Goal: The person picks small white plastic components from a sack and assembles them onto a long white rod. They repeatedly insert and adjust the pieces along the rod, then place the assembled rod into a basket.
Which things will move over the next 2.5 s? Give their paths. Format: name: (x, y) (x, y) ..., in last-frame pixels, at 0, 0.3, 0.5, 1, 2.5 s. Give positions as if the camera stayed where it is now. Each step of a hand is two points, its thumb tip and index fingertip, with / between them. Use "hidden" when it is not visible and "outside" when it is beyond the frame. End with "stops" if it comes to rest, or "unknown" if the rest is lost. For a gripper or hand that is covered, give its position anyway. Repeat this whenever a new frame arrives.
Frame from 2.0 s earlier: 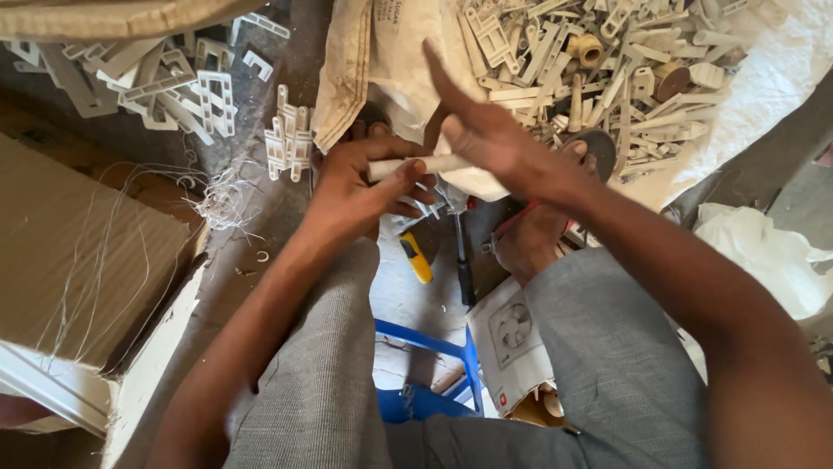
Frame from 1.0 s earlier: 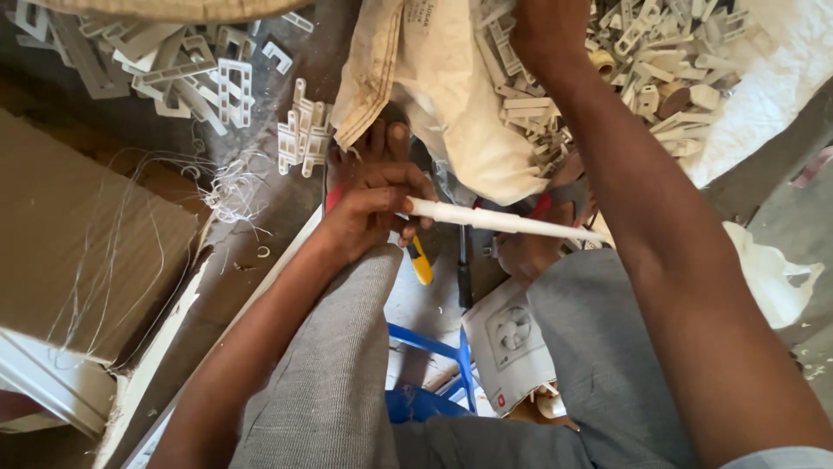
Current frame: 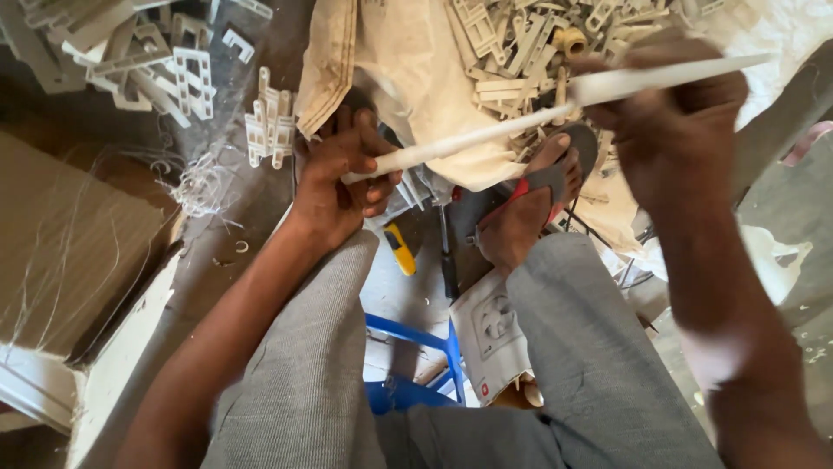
long white rod of nested plastic cones: (456, 143) (454, 147) (455, 144) (427, 161) (442, 143)
white tapered plastic cone: (664, 76) (626, 86) (720, 72) (534, 122) (484, 127)
left hand: (364, 166)/(385, 158) (360, 166)/(381, 160) (357, 165)/(380, 157) (358, 173)/(372, 171) (348, 170)/(360, 165)
right hand: (635, 87)/(631, 65) (601, 102)/(596, 81) (686, 79)/(684, 58) (481, 153)/(488, 123) (544, 91)/(540, 83)

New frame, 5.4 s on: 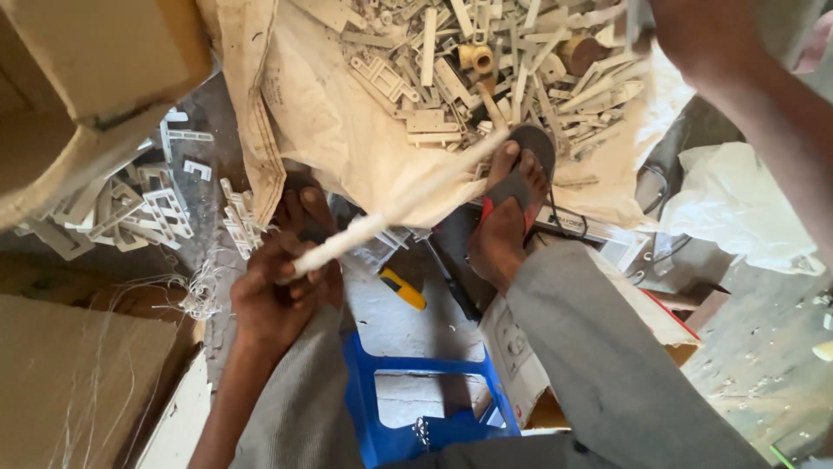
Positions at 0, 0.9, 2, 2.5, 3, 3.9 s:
long white rod of nested plastic cones: (391, 212) (406, 218) (402, 258) (447, 223) (446, 227) (458, 214)
white tapered plastic cone: hidden (611, 167) (496, 234) (539, 183) hidden hidden
white tapered plastic cone: hidden hidden hidden hidden (727, 113) (681, 149)
left hand: (281, 270)/(294, 256) (289, 279)/(303, 267) (305, 285)/(319, 274) (298, 284)/(310, 272) (296, 284)/(304, 274) (292, 285)/(301, 273)

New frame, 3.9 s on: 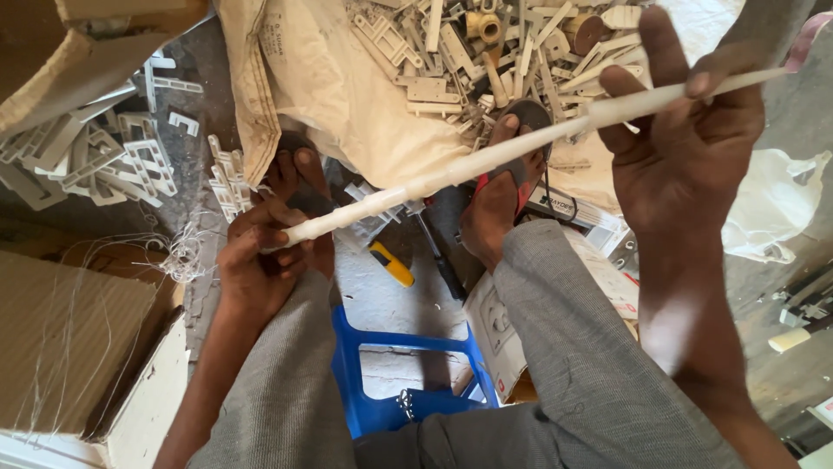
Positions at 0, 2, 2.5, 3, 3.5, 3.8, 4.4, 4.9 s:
long white rod of nested plastic cones: (449, 173) (458, 180) (470, 186) (464, 176) (443, 161) (442, 167) (436, 178) (446, 171)
white tapered plastic cone: (677, 94) (594, 120) (609, 133) (618, 113) hidden hidden hidden hidden
white tapered plastic cone: hidden hidden hidden hidden (694, 68) (720, 41) (618, 96) (741, 54)
left hand: (275, 236)/(285, 225) (248, 247)/(263, 234) (252, 247)/(264, 233) (253, 238)/(264, 225) (256, 236)/(268, 224) (257, 238)/(271, 227) stops

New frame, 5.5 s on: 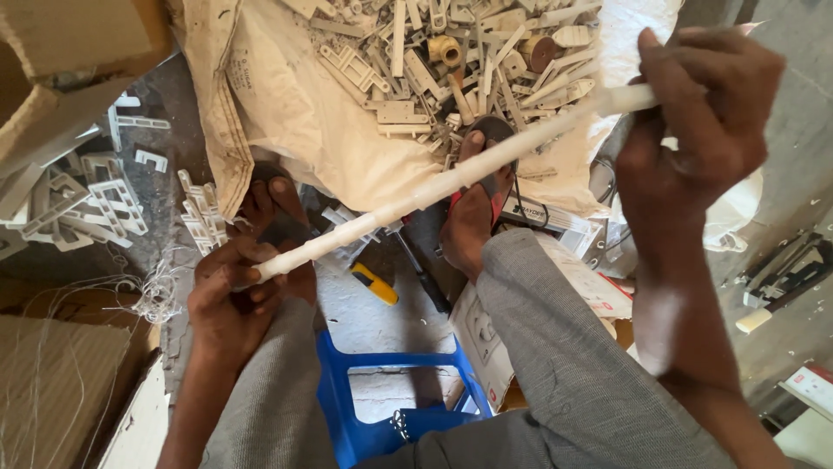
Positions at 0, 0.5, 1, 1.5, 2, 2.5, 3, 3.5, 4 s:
long white rod of nested plastic cones: (429, 190) (434, 194) (431, 198) (427, 211) (408, 207) (429, 174) (441, 172) (451, 166) (434, 201)
white tapered plastic cone: (635, 98) (666, 83) (654, 94) (564, 148) (499, 161) (552, 96) (573, 95) (588, 89) (558, 144)
left hand: (244, 276)/(256, 261) (242, 279)/(257, 264) (244, 279)/(253, 266) (251, 276)/(260, 265) (251, 275)/(269, 266) (244, 273)/(267, 260) (243, 273)/(258, 259) (221, 282)/(251, 264) (214, 284)/(240, 279)
right hand: (650, 76)/(628, 47) (679, 71)/(668, 34) (674, 85)/(652, 49) (537, 134)/(506, 125) (520, 148)/(483, 124) (556, 135)/(601, 47) (643, 71)/(688, 11) (568, 94)/(587, 71) (545, 109)/(549, 75)

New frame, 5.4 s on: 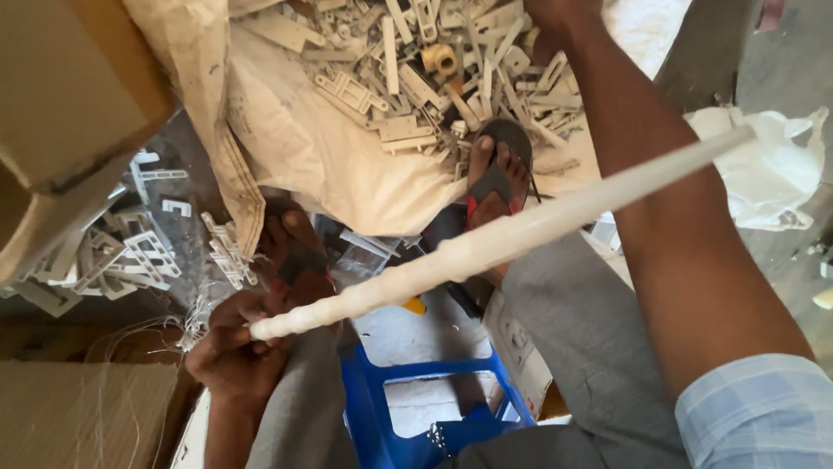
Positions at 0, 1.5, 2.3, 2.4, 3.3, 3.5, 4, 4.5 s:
long white rod of nested plastic cones: (475, 250) (461, 230) (459, 223) (459, 225) (458, 218) (444, 217) (480, 176) (488, 171)
white tapered plastic cone: hidden (710, 68) (769, 78) (748, 87) (704, 111) (636, 142) (642, 72) (643, 72)
white tapered plastic cone: hidden (710, 103) (727, 139) (714, 145) (678, 163) (621, 185) (660, 162) (636, 104)
left hand: (228, 336)/(252, 318) (251, 317)/(272, 300) (259, 319)/(278, 301) stops
right hand: (537, 41)/(545, 17) (724, 75)/(726, 47) (823, 76)/(777, 77) (808, 84)/(769, 84) (722, 114)/(684, 112) (621, 167)/(596, 150) (704, 105)/(682, 37) (605, 100)/(668, 42)

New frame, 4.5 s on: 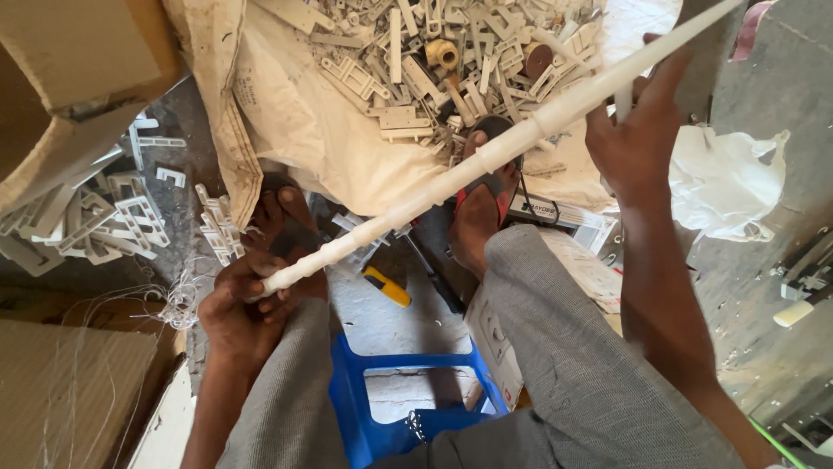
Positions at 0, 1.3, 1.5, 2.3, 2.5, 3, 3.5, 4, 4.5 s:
long white rod of nested plastic cones: (482, 160) (456, 181) (457, 182) (457, 184) (477, 167) (480, 163) (493, 166) (414, 185) (367, 195)
white tapered plastic cone: (631, 68) (595, 96) (598, 97) hidden hidden hidden hidden hidden hidden
white tapered plastic cone: (625, 98) (688, 63) (695, 57) (646, 77) (629, 76) (651, 62) (654, 77) hidden hidden
left hand: (249, 290)/(265, 274) (251, 289)/(269, 274) (253, 289)/(270, 275) (248, 293)/(265, 278) (250, 292)/(270, 276) (244, 293)/(264, 277) (241, 293)/(266, 276) (199, 310)/(220, 302) (181, 331)/(201, 322)
right hand: (596, 94)/(655, 39) (698, 61)/(687, 56) (705, 62)/(698, 51) (596, 95)/(587, 88) (605, 103)/(671, 58) (583, 60)/(624, 14) (553, 82)/(564, 56) (555, 103)/(562, 94) (675, 68)/(677, 58)

